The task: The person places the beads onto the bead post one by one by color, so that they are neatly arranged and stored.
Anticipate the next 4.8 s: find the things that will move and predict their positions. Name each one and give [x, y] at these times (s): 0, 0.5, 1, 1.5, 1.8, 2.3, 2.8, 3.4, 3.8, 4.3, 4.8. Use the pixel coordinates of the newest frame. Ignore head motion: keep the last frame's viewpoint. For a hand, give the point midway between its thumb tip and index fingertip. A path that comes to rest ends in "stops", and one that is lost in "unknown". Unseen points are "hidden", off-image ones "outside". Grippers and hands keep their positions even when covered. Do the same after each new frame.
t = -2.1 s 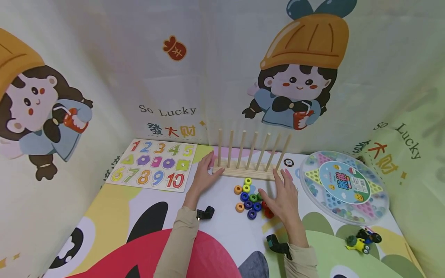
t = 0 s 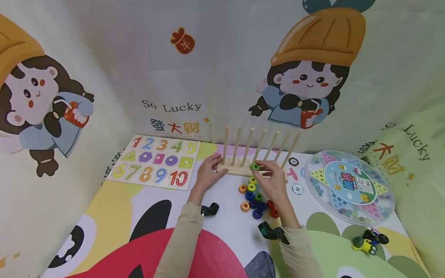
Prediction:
green wooden bead: [254, 167] [236, 146] [231, 127] [229, 123] [223, 162] stops
green wooden bead: [259, 197] [259, 197] [259, 197] [259, 197] [259, 197] [259, 197] [259, 197] [259, 197] [259, 194] [258, 191] [254, 174]
right hand: [254, 167] [236, 145] [229, 125] [226, 122] [228, 123] [241, 135] [256, 173] [259, 195] [259, 196] [258, 195] [254, 176]

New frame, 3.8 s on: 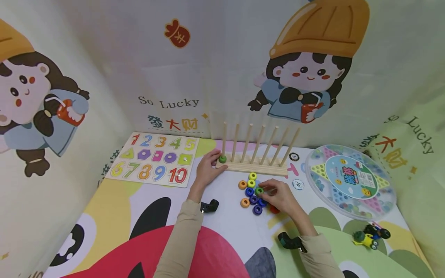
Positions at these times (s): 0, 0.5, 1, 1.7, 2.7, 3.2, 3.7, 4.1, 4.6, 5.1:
green wooden bead: [259, 191] [258, 188] [253, 171] [239, 151] [232, 128] [228, 120] [223, 156] stops
right hand: [259, 193] [258, 192] [254, 173] [238, 151] [230, 128] [225, 119] [231, 127] [246, 156] [253, 177] [253, 181]

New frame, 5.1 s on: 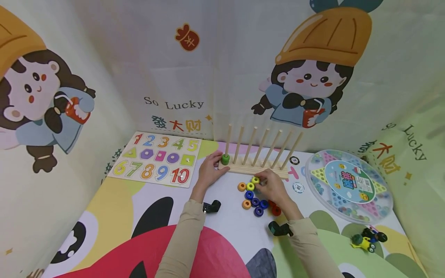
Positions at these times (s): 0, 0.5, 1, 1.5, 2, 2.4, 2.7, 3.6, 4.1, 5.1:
yellow wooden bead: [255, 180] [256, 170] [253, 150] [246, 128] [243, 123] [235, 161] stops
yellow wooden bead: [250, 186] [250, 186] [250, 186] [250, 186] [250, 186] [250, 186] [250, 186] [250, 185] [251, 184] [247, 147]
right hand: [255, 182] [255, 172] [252, 151] [246, 129] [244, 122] [247, 125] [256, 136] [249, 185] [251, 186] [248, 148]

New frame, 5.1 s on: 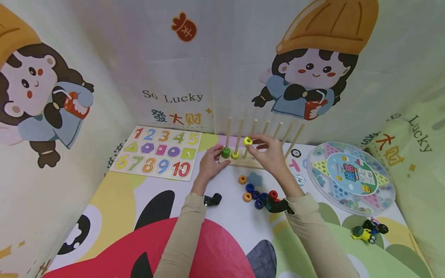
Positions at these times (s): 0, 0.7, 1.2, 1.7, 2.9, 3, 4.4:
yellow wooden bead: [248, 141] [248, 116] [245, 117] [236, 152] stops
orange wooden bead: [243, 179] [243, 179] [243, 179] [243, 179] [242, 179] [242, 180] [259, 118]
right hand: [248, 142] [246, 116] [244, 116] [254, 131] [241, 181] [241, 181] [259, 118]

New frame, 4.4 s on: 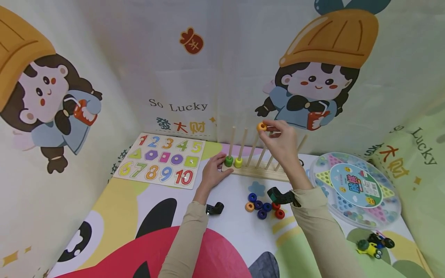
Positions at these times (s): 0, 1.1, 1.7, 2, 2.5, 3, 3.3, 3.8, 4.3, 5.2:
orange wooden bead: [262, 127] [247, 165] stops
orange wooden bead: [250, 207] [250, 207] [250, 207] [250, 207] [249, 205] [248, 203] [248, 196] [252, 175] [259, 141] [260, 128]
right hand: [262, 127] [263, 133] [254, 185] [252, 194] [248, 205] [248, 207] [246, 199] [251, 177] [259, 143] [261, 126]

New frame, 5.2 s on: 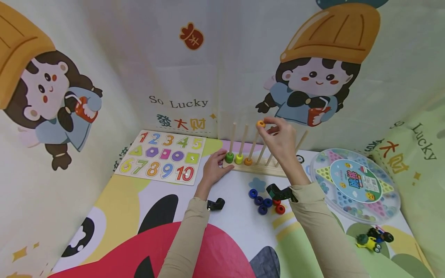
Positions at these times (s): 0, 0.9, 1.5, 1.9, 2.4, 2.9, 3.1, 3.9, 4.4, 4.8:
orange wooden bead: [261, 124] [249, 158] stops
blue wooden bead: [253, 193] [253, 193] [253, 194] [255, 181] [262, 159] [270, 138] [275, 130] [258, 162] stops
right hand: [261, 123] [258, 169] [252, 196] [255, 182] [262, 159] [271, 138] [276, 130] [276, 125] [281, 154] [277, 185]

